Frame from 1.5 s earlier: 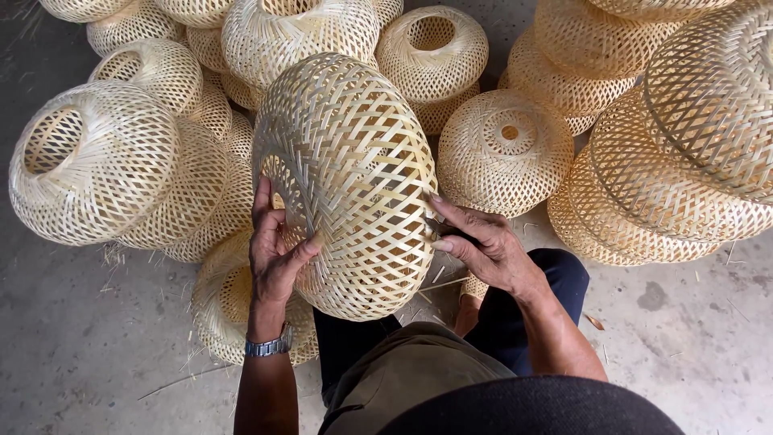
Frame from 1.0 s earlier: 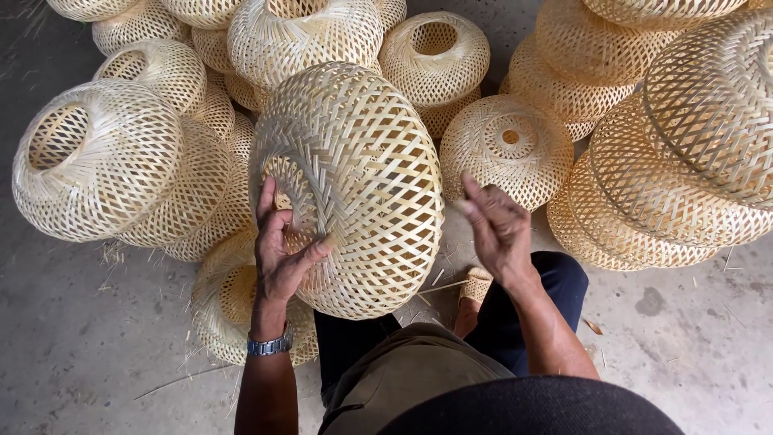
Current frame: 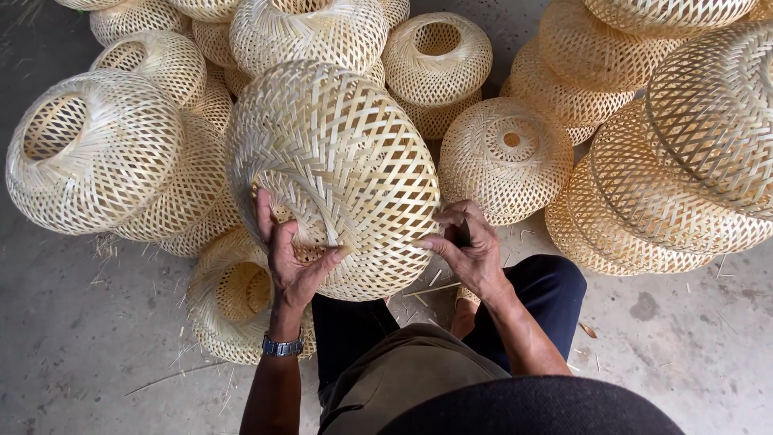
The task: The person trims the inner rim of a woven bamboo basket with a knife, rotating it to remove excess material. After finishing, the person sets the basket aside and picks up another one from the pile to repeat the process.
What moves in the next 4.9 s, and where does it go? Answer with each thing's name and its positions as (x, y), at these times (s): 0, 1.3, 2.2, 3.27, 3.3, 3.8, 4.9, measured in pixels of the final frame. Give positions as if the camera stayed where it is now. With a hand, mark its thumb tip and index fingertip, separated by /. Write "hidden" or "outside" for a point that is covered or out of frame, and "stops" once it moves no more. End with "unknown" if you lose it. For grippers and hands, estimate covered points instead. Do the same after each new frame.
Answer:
round woven bamboo basket: (333, 180) (288, 145) (321, 176) (327, 172) (328, 172) (351, 197) (360, 205)
knife with a wooden handle: (466, 234) (491, 245) (503, 250) (472, 221) (470, 221) hidden (470, 202)
left hand: (341, 250)/(305, 227) (359, 235)/(291, 215) (346, 233)/(299, 211) (367, 245)/(311, 217) (367, 245)/(311, 217) (365, 254)/(323, 226) (372, 263)/(332, 225)
right hand: (420, 248)/(433, 224) (433, 222)/(461, 166) (488, 201)/(495, 176) (424, 231)/(438, 204) (423, 231)/(439, 202) (430, 254)/(427, 202) (456, 219)/(430, 193)

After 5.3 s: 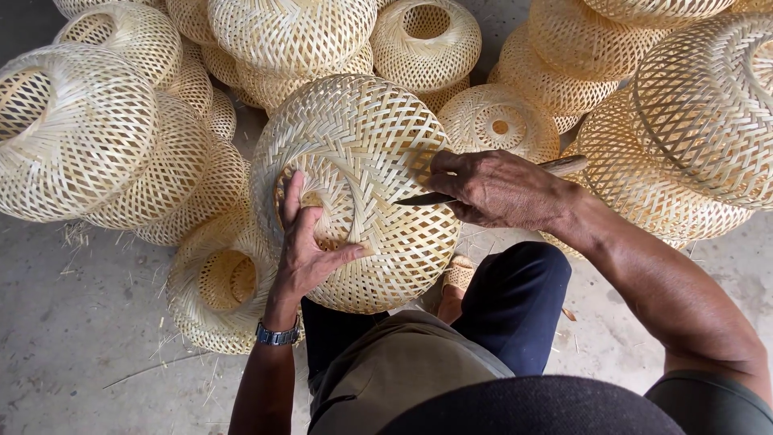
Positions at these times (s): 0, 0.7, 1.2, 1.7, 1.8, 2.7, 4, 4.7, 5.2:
round woven bamboo basket: (355, 193) (355, 193) (338, 162) (309, 140) (310, 142) (311, 145) (302, 163) (324, 158) (317, 144)
knife with a wooden handle: (489, 182) (485, 188) (472, 230) (469, 214) (466, 215) (486, 237) (497, 226) (460, 237) (449, 252)
left hand: (365, 253)/(325, 215) (366, 255)/(328, 217) (341, 223)/(307, 197) (351, 200)/(292, 186) (352, 201)/(293, 185) (362, 207)/(312, 186) (360, 213)/(314, 192) (332, 200)/(319, 200) (346, 199)/(304, 193)
right hand: (454, 203)/(425, 184) (455, 205)/(433, 186) (431, 234)/(444, 181) (426, 219)/(436, 192) (421, 219)/(431, 198) (424, 235)/(432, 178) (500, 166)/(507, 131) (421, 219)/(431, 179) (407, 241)/(434, 187)

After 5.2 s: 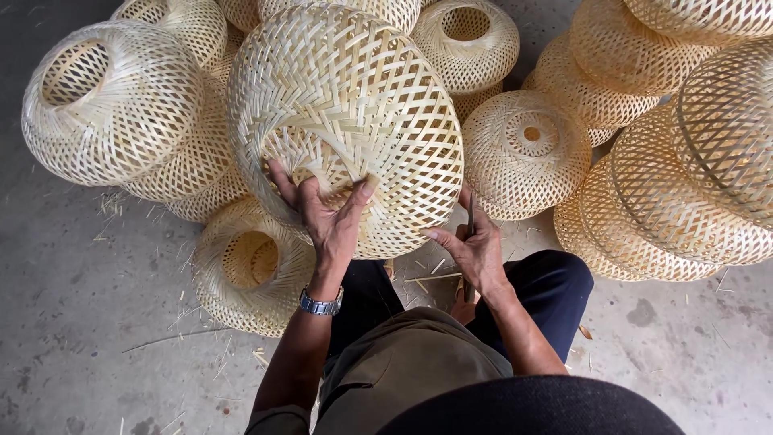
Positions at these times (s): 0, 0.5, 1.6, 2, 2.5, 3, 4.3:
round woven bamboo basket: (345, 132) (327, 123) (306, 122) (296, 106) (288, 98) (332, 127) (317, 126)
knife with a wooden handle: (470, 248) (481, 264) (504, 249) (484, 236) (481, 227) (496, 237) (474, 232)
left hand: (371, 188)/(329, 180) (358, 188)/(316, 183) (357, 198)/(307, 189) (364, 203)/(308, 191) (375, 208)/(312, 195) (378, 202)/(321, 194) (403, 200)/(339, 194)
right hand: (428, 234)/(459, 182) (458, 210)/(470, 180) (495, 183)/(507, 152) (451, 207)/(471, 159) (448, 204)/(461, 161) (467, 198)/(470, 164) (448, 205)/(453, 167)

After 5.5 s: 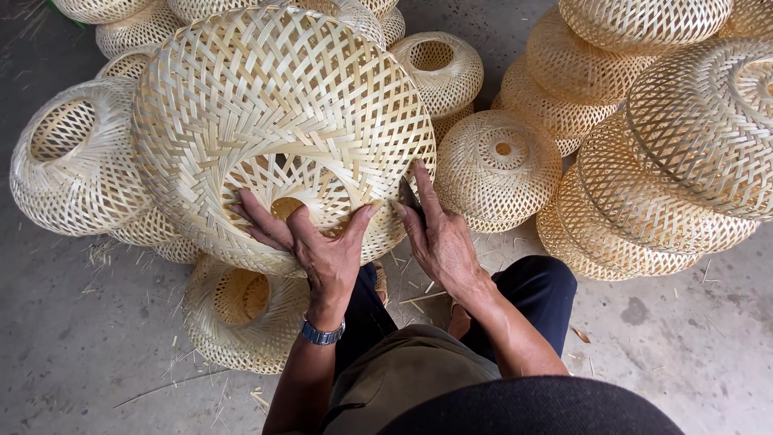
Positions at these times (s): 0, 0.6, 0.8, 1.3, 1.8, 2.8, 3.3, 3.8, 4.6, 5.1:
round woven bamboo basket: (284, 141) (309, 145) (292, 156) (313, 148) (290, 132) (312, 143) (307, 147) (305, 129) (336, 139) (332, 150)
knife with a wooden handle: (430, 232) (443, 235) (496, 222) (512, 228) (481, 236) (463, 248) (482, 247) (480, 269) (460, 240) (452, 234)
left hand: (374, 207)/(309, 208) (380, 203)/(321, 206) (366, 202)/(309, 205) (347, 195)/(306, 195) (356, 197)/(302, 189) (363, 204)/(311, 198) (362, 198)/(313, 192) (344, 200)/(296, 191) (327, 203)/(299, 197) (329, 207)/(297, 197)
right hand: (401, 211)/(424, 158) (415, 203)/(421, 167) (507, 167)/(522, 131) (496, 199)/(525, 156) (424, 219)/(443, 155) (410, 222)/(403, 186) (422, 226)/(408, 193) (482, 200)/(484, 172) (422, 232)/(433, 199) (411, 232)/(426, 204)

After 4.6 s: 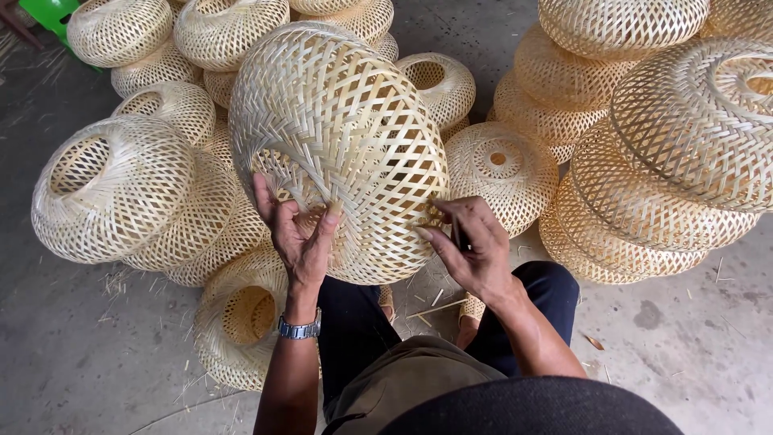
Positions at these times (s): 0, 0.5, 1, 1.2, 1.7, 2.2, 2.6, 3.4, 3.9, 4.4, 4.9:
round woven bamboo basket: (339, 153) (337, 164) (340, 165) (340, 161) (326, 145) (318, 146) (311, 144) (323, 148) (340, 171) (334, 161) (341, 172)
knife with a wooden handle: (461, 242) (453, 237) (457, 265) (461, 263) (459, 268) (457, 290) (478, 269) (500, 241) (509, 241) (515, 245) (505, 251)
left hand: (333, 213)/(307, 210) (336, 218)/(305, 210) (324, 209)/(309, 195) (337, 204)/(314, 201) (348, 210)/(307, 201) (358, 210)/(306, 198) (366, 217)/(302, 198) (373, 234)/(310, 198) (366, 236)/(318, 205) (374, 241)/(315, 202) (373, 241)/(320, 205)
right hand: (425, 237)/(434, 204) (414, 237)/(427, 210) (428, 232)/(437, 196) (442, 215)/(435, 197) (416, 239)/(431, 199) (450, 237)/(442, 254) (454, 230)/(461, 203) (439, 230)/(446, 169) (464, 207)/(463, 175) (445, 238)/(443, 179) (445, 239)/(416, 208)

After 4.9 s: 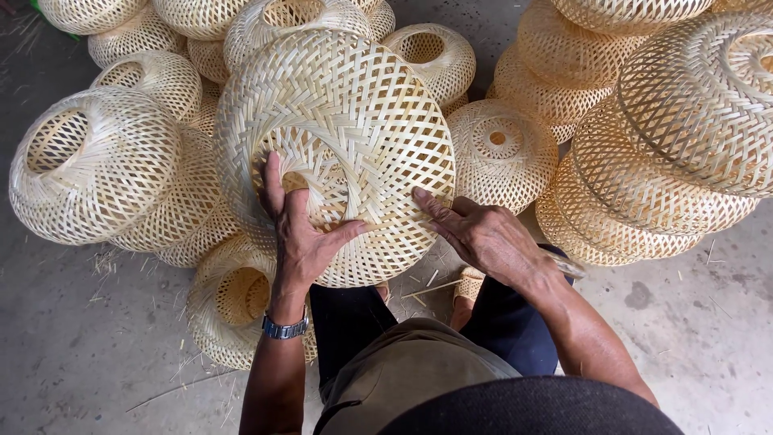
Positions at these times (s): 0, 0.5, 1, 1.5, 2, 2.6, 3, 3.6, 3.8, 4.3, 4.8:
round woven bamboo basket: (336, 157) (333, 152) (333, 158) (301, 144) (283, 132) (294, 146) (294, 161) (319, 160) (321, 162) (333, 149) (315, 149)
knife with a wooden handle: (507, 242) (510, 239) (492, 240) (452, 246) (459, 255) (451, 246) (510, 238) (466, 241) (477, 241) (459, 260) (473, 219)
left hand: (369, 229)/(314, 191) (366, 232)/(310, 196) (367, 225)/(311, 198) (376, 223)/(307, 207) (383, 226)/(309, 209) (384, 225)/(312, 212) (366, 221)/(296, 215) (349, 221)/(299, 210) (347, 224)/(297, 210) (334, 204)/(308, 188) (347, 205)/(291, 188)
right hand: (444, 228)/(415, 195) (439, 231)/(434, 173) (437, 224)/(431, 180) (421, 224)/(444, 174) (421, 215)/(443, 164) (421, 211)/(428, 176) (539, 170)/(555, 141) (436, 224)/(454, 175) (433, 220)/(452, 174) (416, 248)/(442, 186) (446, 201)/(445, 176)

